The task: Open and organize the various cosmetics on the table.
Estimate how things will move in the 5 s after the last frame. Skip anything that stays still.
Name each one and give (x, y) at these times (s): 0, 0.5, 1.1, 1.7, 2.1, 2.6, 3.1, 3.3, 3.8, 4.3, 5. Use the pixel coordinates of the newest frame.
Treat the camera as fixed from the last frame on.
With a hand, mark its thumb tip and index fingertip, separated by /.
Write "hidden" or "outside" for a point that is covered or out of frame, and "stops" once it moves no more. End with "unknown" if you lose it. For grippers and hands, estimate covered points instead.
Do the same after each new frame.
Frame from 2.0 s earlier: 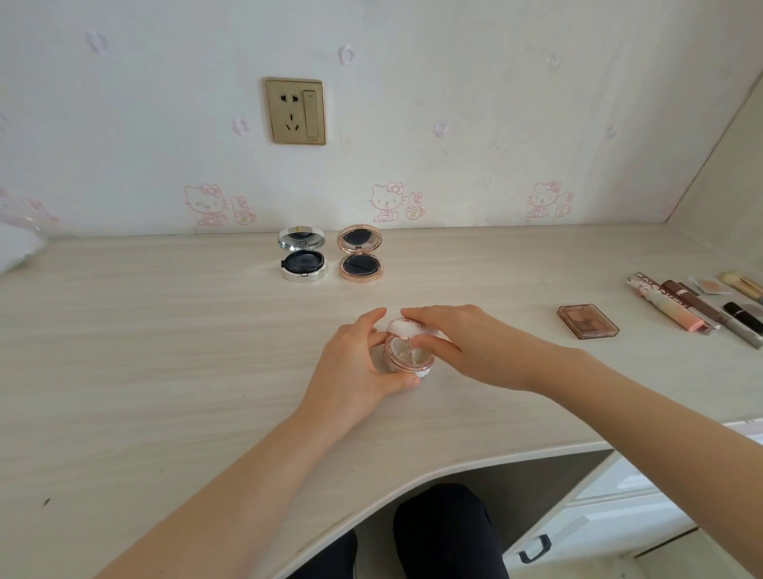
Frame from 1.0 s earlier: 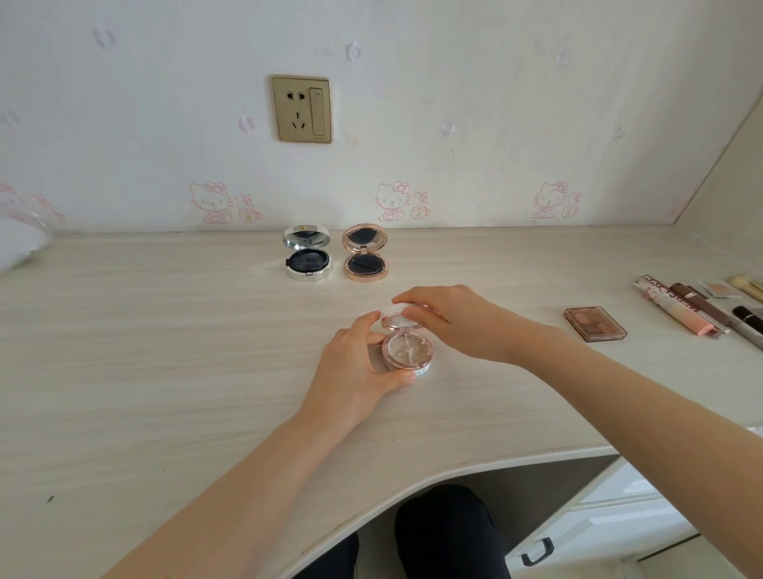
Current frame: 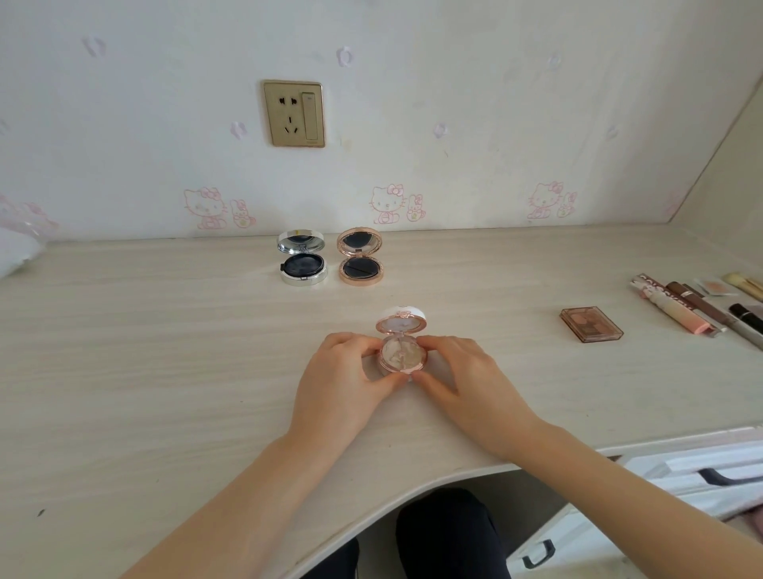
small white and rose-gold round compact: (402, 349) (414, 319) (419, 271) (417, 260) stops
brown four-shade eyeshadow palette: (591, 324) (591, 324) (591, 324) (591, 324) (591, 324) (591, 324) (588, 324) (590, 324) (591, 323) (500, 332) (398, 343)
left hand: (411, 375)/(394, 345) (409, 331)/(409, 310) (408, 288)/(399, 280) (407, 274)/(398, 271) (419, 287)/(420, 271) (544, 314)/(530, 303) (583, 318)/(554, 306) (584, 320)/(557, 305) (575, 332)/(575, 302) (477, 339)/(477, 302) (386, 344)/(383, 327)
right hand: (412, 370)/(411, 341) (423, 334)/(422, 312) (422, 282)/(427, 267) (418, 272)/(426, 259) (470, 281)/(476, 257) (603, 307)/(601, 293) (606, 319)/(601, 324) (606, 322)/(600, 324) (604, 333)/(610, 315) (519, 333)/(514, 304) (406, 374)/(395, 311)

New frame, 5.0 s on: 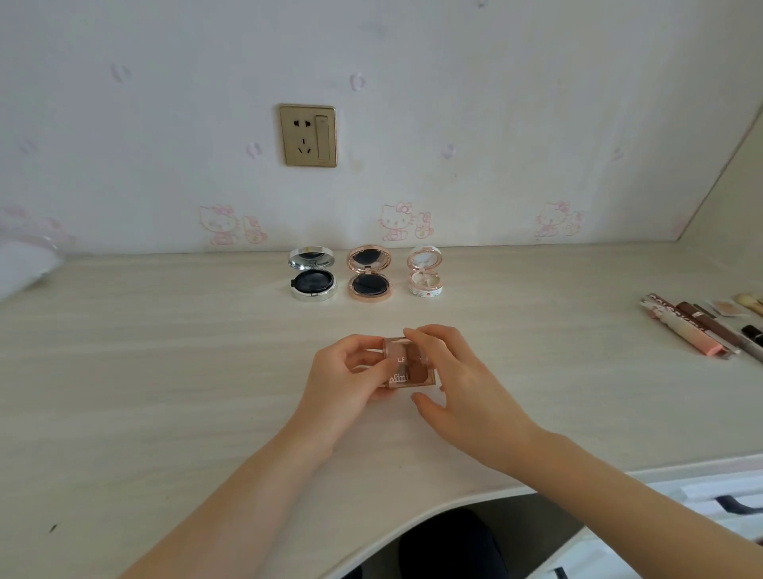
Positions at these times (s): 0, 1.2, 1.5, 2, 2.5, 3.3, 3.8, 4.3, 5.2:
brown four-shade eyeshadow palette: (409, 362) (401, 363) (414, 368) (414, 375) (414, 374) (413, 374) (370, 353) (323, 327) (311, 316)
left hand: (397, 363)/(393, 345) (383, 350)/(390, 341) (401, 384)/(401, 362) (395, 390)/(397, 376) (397, 388)/(400, 371) (394, 388)/(401, 367) (349, 367)/(359, 350) (304, 341)/(309, 323) (291, 330)/(297, 313)
right hand: (416, 393)/(405, 329) (421, 340)/(403, 323) (424, 341)/(407, 334) (413, 342)/(404, 345) (411, 336)/(400, 340) (429, 394)/(430, 359) (396, 365)/(382, 347) (345, 333)/(337, 323) (332, 325)/(329, 313)

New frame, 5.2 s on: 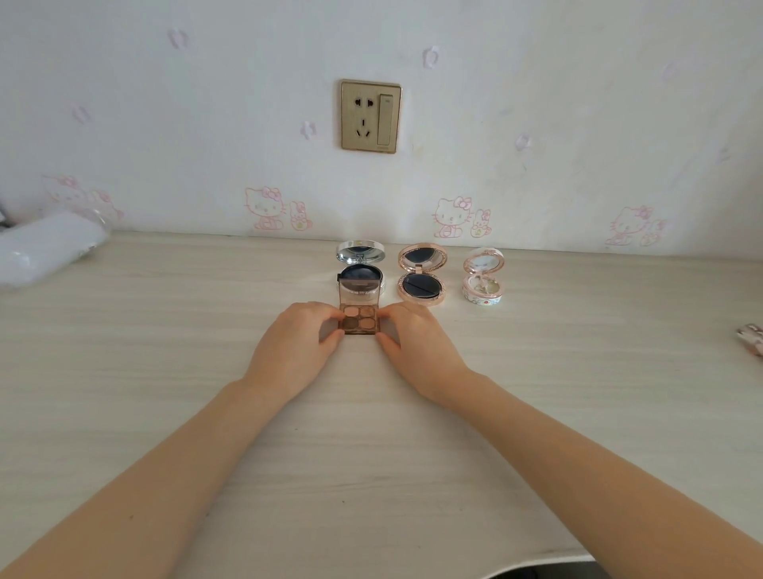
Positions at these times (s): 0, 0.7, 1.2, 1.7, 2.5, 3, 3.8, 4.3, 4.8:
orange eyeshadow in clear square case: outside outside outside outside outside outside outside (655, 381) (564, 389)
left hand: (338, 330)/(344, 312) (491, 374)/(500, 358) (705, 378)/(711, 367) outside outside outside outside (644, 379)/(635, 366) (561, 371)/(573, 382)
right hand: (381, 329)/(378, 314) (552, 395)/(548, 360) outside outside outside outside outside (649, 400)/(657, 350) (563, 410)/(564, 366)

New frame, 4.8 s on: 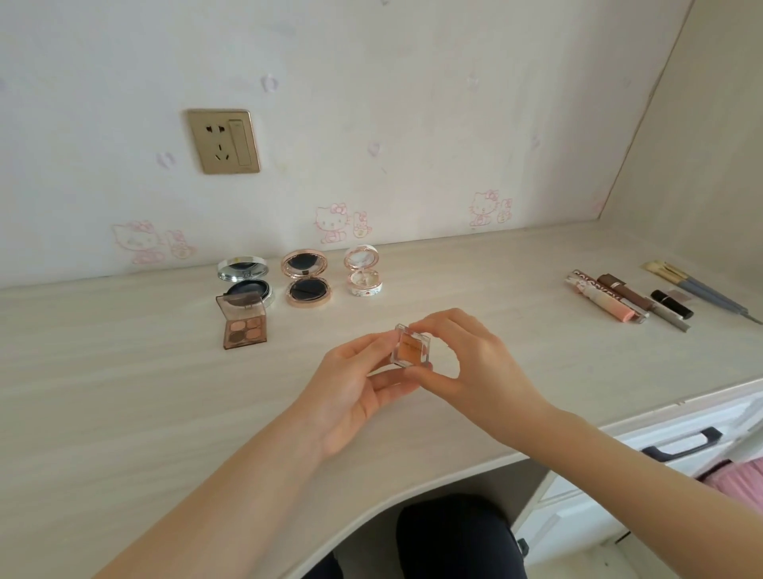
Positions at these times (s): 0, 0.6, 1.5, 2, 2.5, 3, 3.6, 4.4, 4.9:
orange eyeshadow in clear square case: (410, 349) (377, 349) (369, 379) (368, 378) (368, 378) (352, 362) (314, 326) stops
left hand: (400, 334)/(418, 342) (363, 334)/(385, 344) (361, 387)/(361, 376) (358, 388)/(357, 380) (357, 388)/(356, 379) (338, 372)/(338, 369) (300, 347)/(296, 343) (344, 344)/(343, 337) (504, 327)/(506, 317)
right hand: (406, 366)/(406, 330) (381, 361)/(375, 326) (369, 345)/(381, 360) (368, 342)/(374, 359) (387, 361)/(391, 335) (365, 368)/(366, 352) (326, 328)/(330, 317) (379, 323)/(376, 302) (559, 327)/(550, 302)

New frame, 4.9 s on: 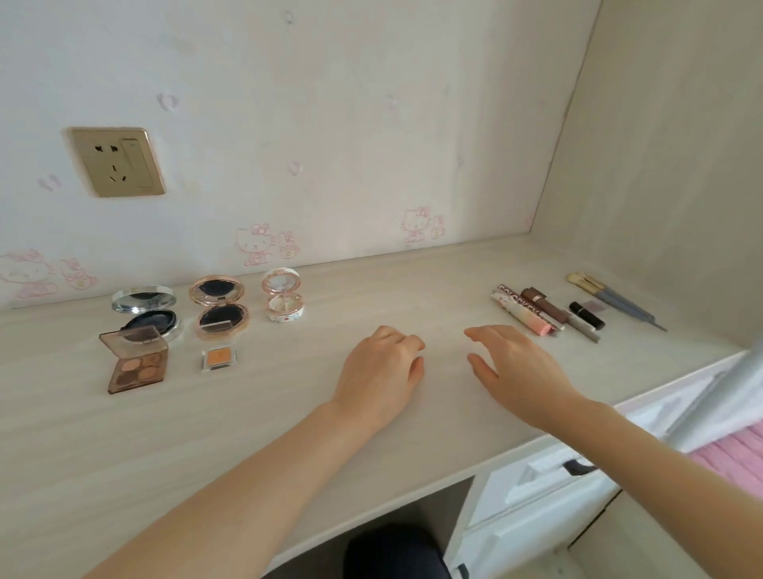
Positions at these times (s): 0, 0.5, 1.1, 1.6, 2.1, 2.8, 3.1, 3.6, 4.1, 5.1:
mauve eyeshadow in clear square case: (594, 306) (597, 308) (600, 310) (600, 310) (604, 294) (515, 303) (440, 331) (328, 368) (286, 375) (270, 369)
left hand: (417, 351)/(422, 340) (556, 310)/(556, 313) (596, 300)/(576, 293) (591, 302)/(583, 297) (593, 293)/(596, 281) (499, 306)/(498, 301) (426, 329)/(426, 324) (314, 366)/(314, 360) (268, 366)/(288, 366) (281, 394)/(269, 350)
right hand: (471, 348)/(464, 323) (596, 323)/(591, 312) (606, 300)/(609, 305) (599, 303)/(609, 308) (616, 293)/(615, 291) (531, 304)/(528, 299) (455, 330)/(452, 305) (333, 382)/(329, 339) (283, 389)/(282, 359) (282, 353)/(283, 376)

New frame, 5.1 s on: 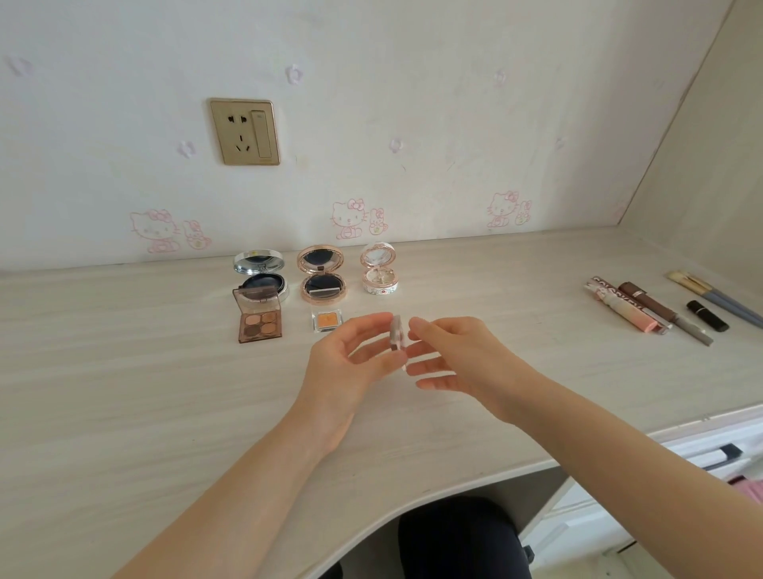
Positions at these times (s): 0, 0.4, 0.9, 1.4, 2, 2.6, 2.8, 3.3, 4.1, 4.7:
mauve eyeshadow in clear square case: (397, 334) (406, 338) (399, 340) (395, 343) (408, 336) (403, 328) (399, 319) (392, 317) (396, 318) (399, 319)
left hand: (408, 358)/(394, 317) (411, 362)/(398, 321) (388, 331)/(404, 328) (384, 336)/(399, 328) (394, 341)/(392, 334) (391, 333)/(393, 332) (387, 331)/(386, 329) (380, 331)/(380, 329) (401, 329)/(406, 326) (544, 334)/(551, 326)
right hand: (409, 320)/(404, 342) (404, 326)/(400, 338) (390, 353)/(392, 320) (409, 332)/(393, 321) (416, 306)/(404, 309) (404, 306)/(392, 307) (396, 297)/(388, 298) (389, 296)/(375, 292) (467, 321)/(458, 304) (607, 341)/(594, 324)

